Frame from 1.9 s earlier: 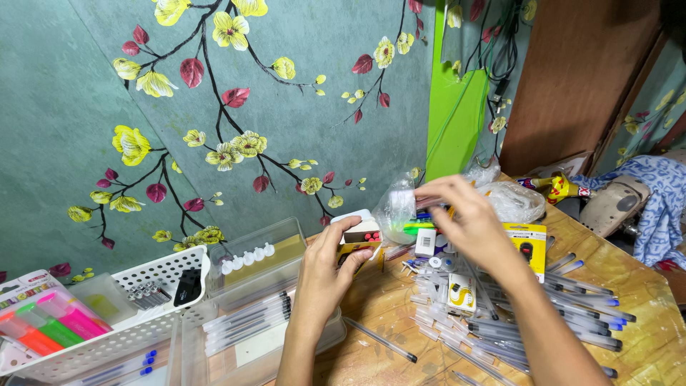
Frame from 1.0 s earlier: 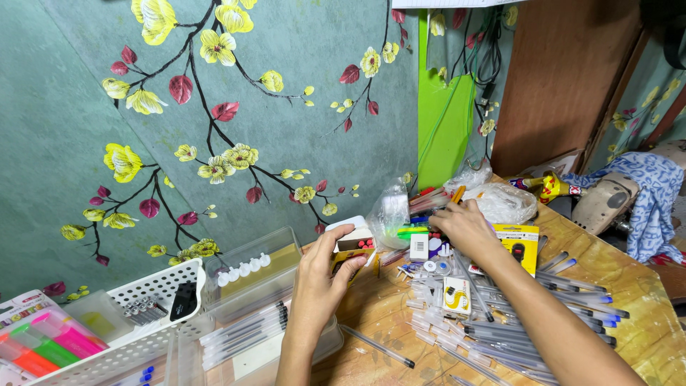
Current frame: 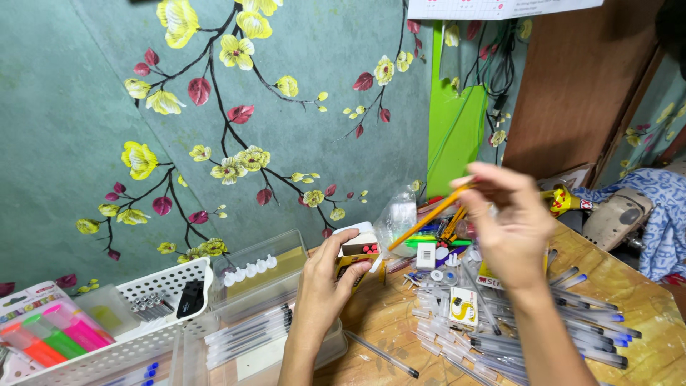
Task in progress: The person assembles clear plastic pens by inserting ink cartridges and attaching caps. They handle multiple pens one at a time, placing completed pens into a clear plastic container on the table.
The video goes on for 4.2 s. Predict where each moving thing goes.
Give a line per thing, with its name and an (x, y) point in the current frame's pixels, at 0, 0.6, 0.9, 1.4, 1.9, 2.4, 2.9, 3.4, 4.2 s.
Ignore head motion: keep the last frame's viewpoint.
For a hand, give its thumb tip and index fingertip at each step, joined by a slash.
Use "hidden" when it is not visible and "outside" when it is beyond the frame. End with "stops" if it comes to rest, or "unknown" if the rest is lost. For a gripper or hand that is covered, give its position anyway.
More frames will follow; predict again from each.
orange pencil with red eraser: (427, 219) (403, 226) (373, 245) hidden hidden hidden hidden hidden hidden
right hand: (464, 192)/(477, 169) (442, 205)/(454, 180) (390, 238)/(384, 225) (384, 257)/(373, 246) (390, 259)/(365, 246) (457, 213)/(451, 205) (454, 237)/(449, 230) (446, 239)/(436, 228) (467, 194)/(471, 176)

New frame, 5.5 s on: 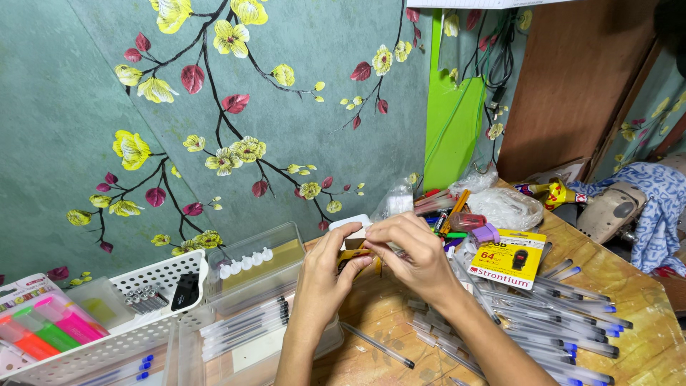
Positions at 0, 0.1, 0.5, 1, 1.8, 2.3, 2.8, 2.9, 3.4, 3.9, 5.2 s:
orange pencil with red eraser: hidden hidden hidden hidden hidden (461, 202) (461, 203) (459, 203) (435, 188) (443, 201) (367, 252)
right hand: (370, 245)/(374, 234) (376, 244)/(371, 237) (393, 249)/(367, 238) (391, 250)/(363, 237) (465, 206)/(457, 195) (455, 243)/(438, 234) (455, 242)/(440, 236) (450, 237)/(437, 233) (462, 184)/(473, 178) (518, 165)/(519, 158) (380, 254)/(373, 245)

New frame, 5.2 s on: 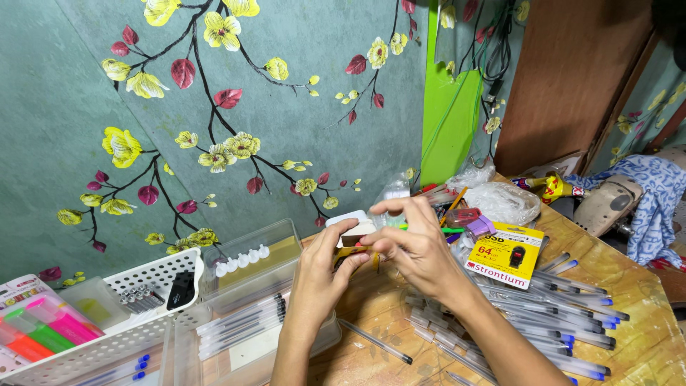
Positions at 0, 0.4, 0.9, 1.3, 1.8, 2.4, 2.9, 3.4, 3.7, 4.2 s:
yellow Mongol pencil box: (349, 250) (351, 250) (352, 252) (370, 256) (371, 242) (348, 256) (351, 260) (352, 243) stops
orange pencil with red eraser: (452, 208) (452, 208) (452, 208) (452, 208) (452, 208) (456, 201) (458, 198) (459, 174) (430, 200) (394, 215)
left hand: (368, 255)/(353, 222) (366, 257)/(352, 223) (355, 239)/(338, 212) (365, 249)/(355, 226) (354, 252)/(359, 225) (347, 246)/(328, 212) (351, 245)/(338, 215) (349, 251)/(343, 213) (351, 252)/(343, 213) (354, 257)/(348, 215)
right hand: (375, 249)/(368, 240) (376, 253)/(364, 242) (382, 237)/(378, 207) (373, 248)/(370, 211) (368, 252)/(372, 223) (422, 202)/(420, 191) (437, 226)/(429, 223) (513, 153)/(525, 151) (481, 177)/(491, 166) (421, 207)/(438, 192)

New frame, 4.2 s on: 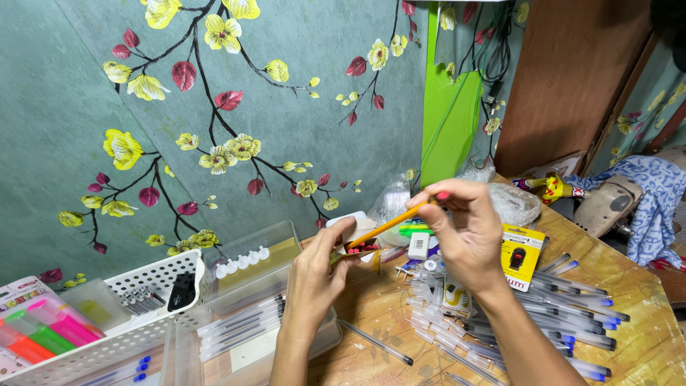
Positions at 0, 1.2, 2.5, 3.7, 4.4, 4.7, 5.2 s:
yellow Mongol pencil box: (353, 251) (358, 267) (353, 273) (355, 274) outside outside outside
left hand: (355, 260)/(349, 219) (353, 248)/(322, 224) (339, 242)/(337, 227) (351, 251)/(344, 226) outside outside outside
right hand: (422, 211)/(439, 195) (364, 244)/(367, 222) (364, 245)/(369, 222) (356, 263)/(353, 224) (238, 351)/(233, 330) (227, 366)/(225, 348) (247, 356)/(242, 339)

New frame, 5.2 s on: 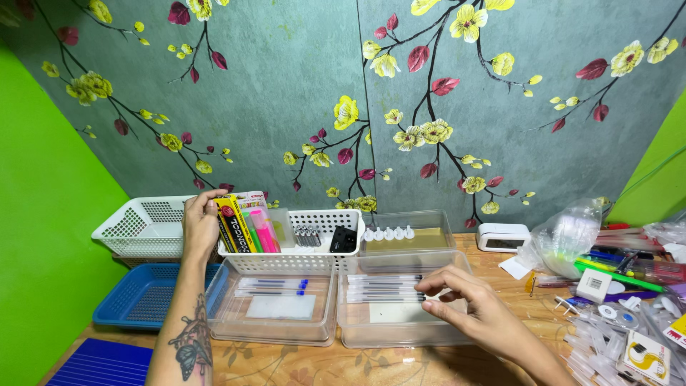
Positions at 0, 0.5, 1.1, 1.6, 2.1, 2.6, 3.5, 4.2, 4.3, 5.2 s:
clear pen with black tip: hidden hidden hidden outside (671, 312) (593, 269) (560, 256) (555, 259) (556, 261) (527, 264)
left hand: (212, 201)/(223, 192) (260, 219)/(225, 203) (501, 286)/(497, 259) (565, 336)/(567, 323) (563, 341)/(589, 322) (523, 265)/(518, 253) (516, 251)/(511, 233) (531, 258)/(525, 252) (537, 262)/(531, 257) (496, 265)/(495, 258)
right hand: (427, 305)/(422, 290) (438, 299)/(433, 286) (526, 322)/(519, 301) outside (672, 332)/(680, 307) (604, 278)/(594, 257) (594, 277)/(591, 255) (594, 282)/(582, 251) (602, 284)/(586, 251) (587, 282)/(582, 259)

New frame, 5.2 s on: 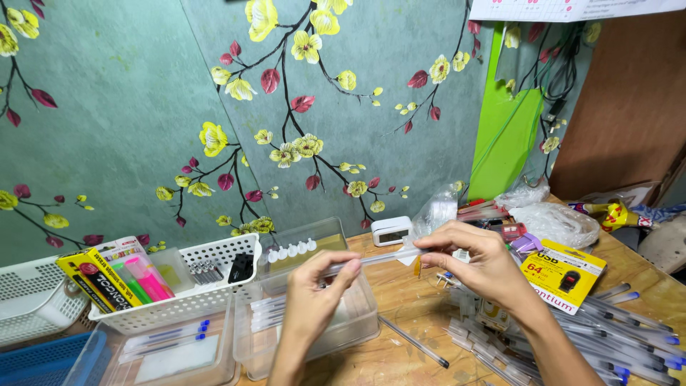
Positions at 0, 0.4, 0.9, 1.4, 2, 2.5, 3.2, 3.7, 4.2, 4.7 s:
clear pen with black tip: (381, 257) (346, 263) (344, 261) (358, 262) (344, 268) (342, 275) (367, 264) (374, 253) stops
left hand: (356, 265)/(357, 258) (330, 259)/(333, 264) (323, 258)/(327, 260) (336, 264)/(339, 263) (332, 262)/(332, 262) (347, 272)/(346, 270) (350, 274)/(349, 260) (332, 259)/(335, 257) (337, 262)/(333, 276) (340, 264)/(337, 271)
right hand: (425, 261)/(419, 242) (384, 267)/(379, 242) (386, 255)/(377, 244) (404, 246)/(409, 262) (385, 261)/(388, 281) (355, 299)/(358, 293) (390, 251)/(385, 243) (399, 247)/(397, 239) (400, 247)/(398, 239) (397, 250)/(397, 244)

